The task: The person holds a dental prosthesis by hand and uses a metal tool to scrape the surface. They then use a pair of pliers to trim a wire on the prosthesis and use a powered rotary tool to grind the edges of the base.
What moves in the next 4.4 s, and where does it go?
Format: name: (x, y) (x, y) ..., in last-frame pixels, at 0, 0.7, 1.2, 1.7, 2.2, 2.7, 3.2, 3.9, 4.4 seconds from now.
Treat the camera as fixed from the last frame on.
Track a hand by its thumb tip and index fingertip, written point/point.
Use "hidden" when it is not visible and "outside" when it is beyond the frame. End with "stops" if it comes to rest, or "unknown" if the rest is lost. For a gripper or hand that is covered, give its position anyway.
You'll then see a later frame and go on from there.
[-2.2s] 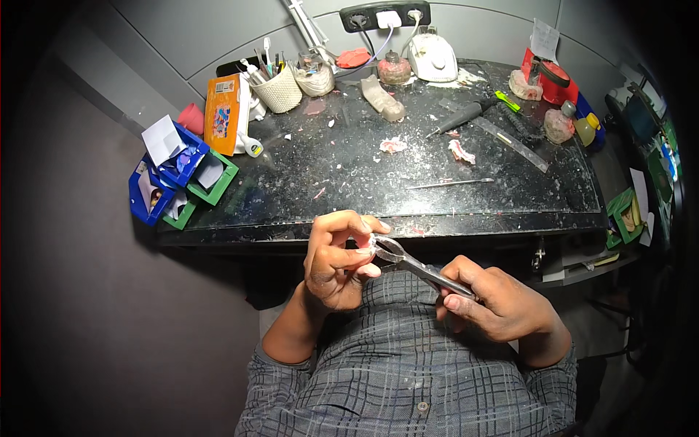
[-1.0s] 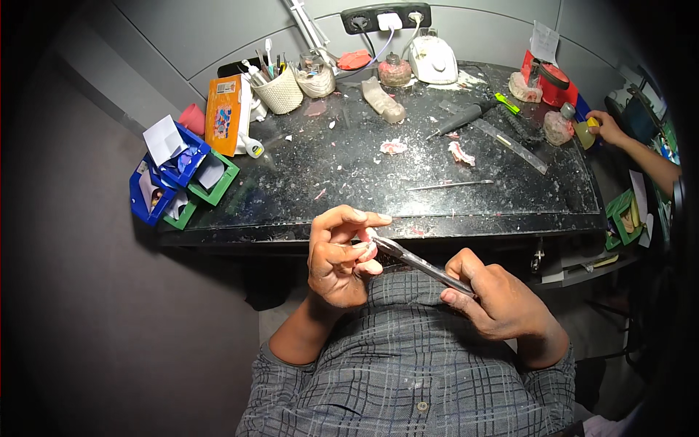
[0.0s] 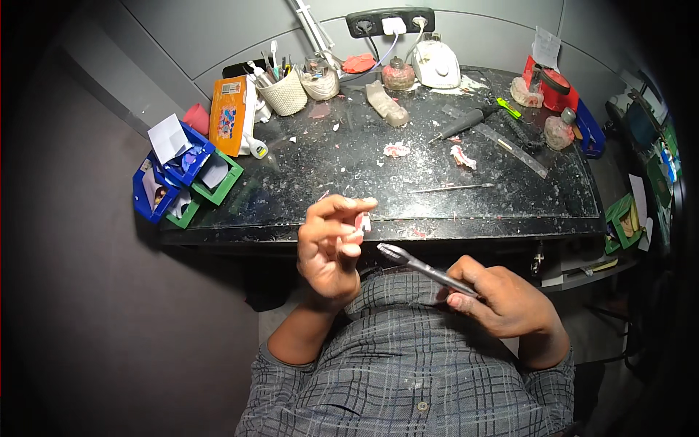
pink dental prosthesis: (358, 227) (353, 200) (362, 187) (363, 166) (389, 154) (398, 164) (408, 177) (403, 180) (402, 181)
metal pliers: (426, 269) (462, 207) (469, 176) (507, 174) stops
black rotary handpiece: (465, 121) (465, 121) (465, 121) (458, 118) (423, 109) (440, 116) (441, 136) (460, 139) (458, 141)
left hand: (356, 238)/(341, 224) (345, 193)/(353, 177) (349, 184)/(369, 172) (328, 174)/(368, 155) (411, 178)/(378, 134) (423, 188)/(390, 142) (424, 200)/(399, 157) (401, 197)/(398, 155) (400, 197)/(399, 156)
right hand: (450, 301)/(452, 287) (479, 235)/(483, 224) (489, 196)/(492, 185) (455, 141)/(452, 130) (424, 152)/(425, 137) (427, 159)/(443, 149) (419, 210)/(436, 169) (416, 198)/(443, 159) (414, 199)/(443, 163)

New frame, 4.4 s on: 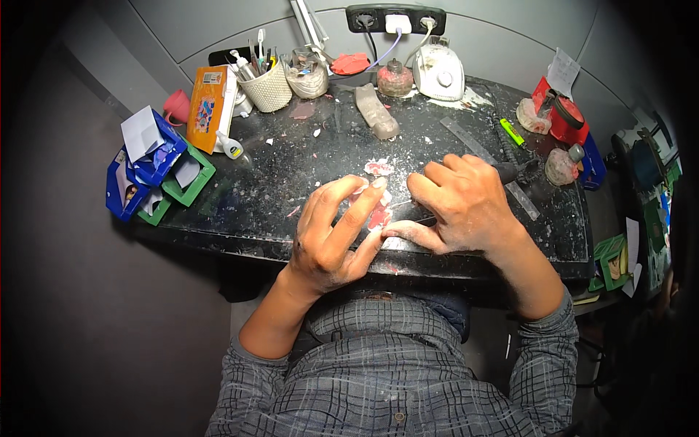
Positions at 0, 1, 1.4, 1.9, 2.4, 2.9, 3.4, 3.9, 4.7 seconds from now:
black rotary handpiece: (448, 197) (441, 201) (446, 198) (444, 198) (431, 202) stops
left hand: (375, 226)/(378, 184) (381, 229)/(373, 186) (378, 232)/(377, 186) (373, 229)/(380, 188) (380, 231)/(362, 184) stops
right hand: (390, 231)/(429, 193) (394, 236)/(428, 195) (386, 235)/(429, 194) (386, 232)/(426, 195) (375, 242)/(412, 201) (376, 241)/(391, 192) (373, 237)/(392, 193) (372, 231)/(403, 198) (374, 230)/(401, 198)

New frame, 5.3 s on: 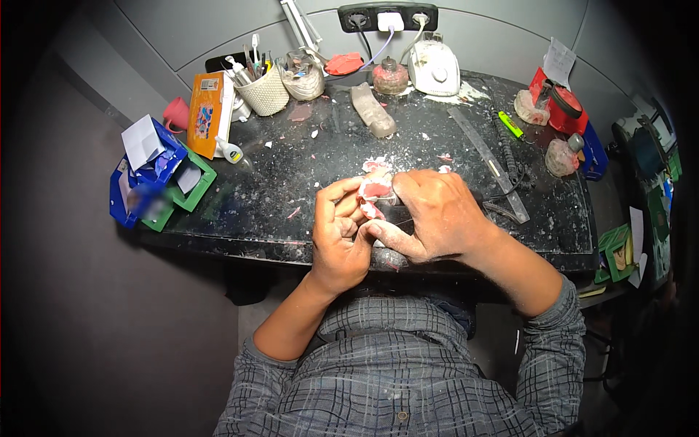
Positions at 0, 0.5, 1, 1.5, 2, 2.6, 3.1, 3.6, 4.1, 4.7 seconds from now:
pink dental prosthesis: (374, 196) (367, 200) (367, 198) (370, 204) (361, 196) (362, 197) (362, 196) (363, 195) (372, 198) (363, 222)
black rotary handpiece: (431, 201) (424, 195) (417, 208) (425, 196) (422, 196) (422, 200) (422, 198) (423, 201) (426, 188) (418, 212)
left hand: (381, 220)/(356, 179) (381, 227)/(354, 178) (379, 219)/(352, 182) (359, 209)/(347, 170) (362, 215)/(339, 200) (360, 218)/(334, 208) (359, 220)/(334, 209) (363, 219)/(336, 210) (368, 219)/(361, 211) (350, 222)/(344, 190)
right hand: (374, 234)/(395, 194) (381, 231)/(408, 200) (393, 216)/(398, 208) (403, 203)/(406, 196) (375, 232)/(399, 183) (375, 230)/(404, 198) (374, 230)/(400, 193) (373, 233)/(398, 187) (375, 227)/(404, 178) (376, 253)/(413, 216)

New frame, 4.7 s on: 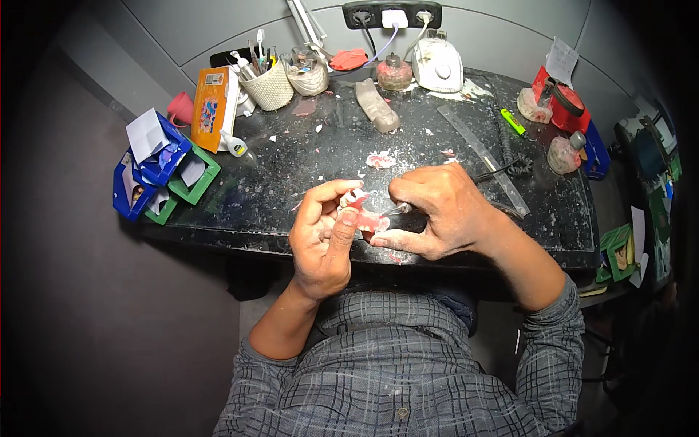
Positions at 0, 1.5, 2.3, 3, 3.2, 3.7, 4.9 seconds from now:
black rotary handpiece: (421, 204) (415, 221) (416, 198) (419, 202) (416, 199) stops
left hand: (354, 213)/(347, 182) (357, 210)/(358, 186) (357, 207)/(348, 185) (361, 212)/(357, 193) (363, 210)/(355, 192) (365, 209)/(353, 195) (369, 209)/(361, 192)
right hand: (379, 245)/(416, 209) (381, 247)/(420, 216) (383, 224)/(419, 202) (382, 230)/(424, 206) (383, 228)/(420, 204) stops

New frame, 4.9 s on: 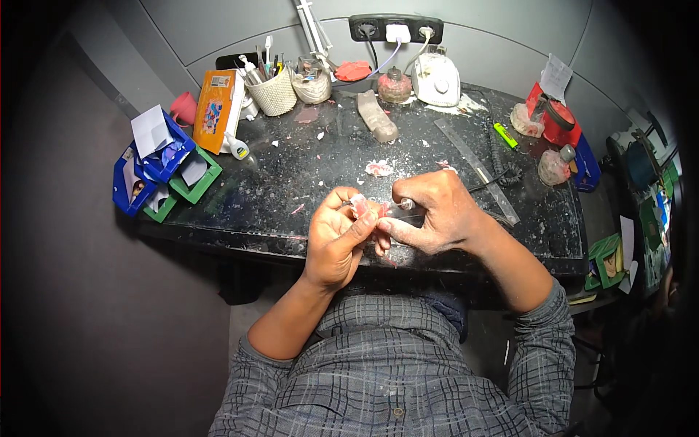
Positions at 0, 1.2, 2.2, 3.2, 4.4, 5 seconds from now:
pink dental prosthesis: (369, 208) (379, 210) (388, 221) (386, 224) (384, 228) (395, 252)
black rotary handpiece: (412, 203) (417, 205) (430, 214) (431, 220) (429, 208) (426, 219)
left hand: (368, 214)/(361, 197) (378, 216)/(366, 196) (390, 224)/(381, 208) (390, 225)/(382, 209) (377, 219)/(390, 209) (391, 235)/(405, 238)
right hand: (382, 228)/(416, 212) (392, 228)/(417, 215) (404, 241)/(425, 223) (403, 248)/(421, 227) (406, 252)/(421, 217) (402, 255)/(423, 226)

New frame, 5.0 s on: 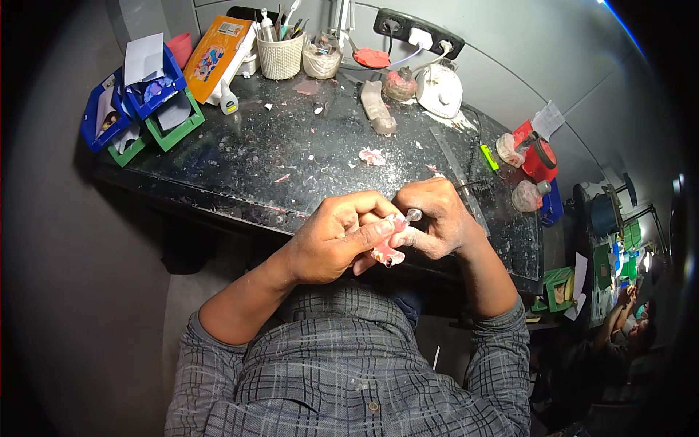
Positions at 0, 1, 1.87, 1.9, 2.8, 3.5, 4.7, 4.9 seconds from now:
pink dental prosthesis: (389, 240) (385, 240) (384, 229) (384, 230) (375, 244) (373, 242) (382, 218) (381, 216)
black rotary handpiece: (417, 215) (413, 213) (413, 211) (413, 212) (409, 220) (407, 219) (404, 203) (402, 203)
left hand: (391, 223)/(399, 229) (386, 224)/(393, 231) (384, 213)/(392, 220) (384, 213)/(392, 220) (384, 229)/(391, 234) (379, 225)/(386, 229) (374, 219)/(372, 210) (374, 218)/(372, 210)
right hand: (389, 245)/(412, 222) (385, 241)/(410, 219) (384, 234)/(405, 217) (384, 234)/(405, 217) (383, 245)/(408, 222) (380, 239)/(408, 216) (375, 235)/(408, 207) (375, 234)/(407, 205)

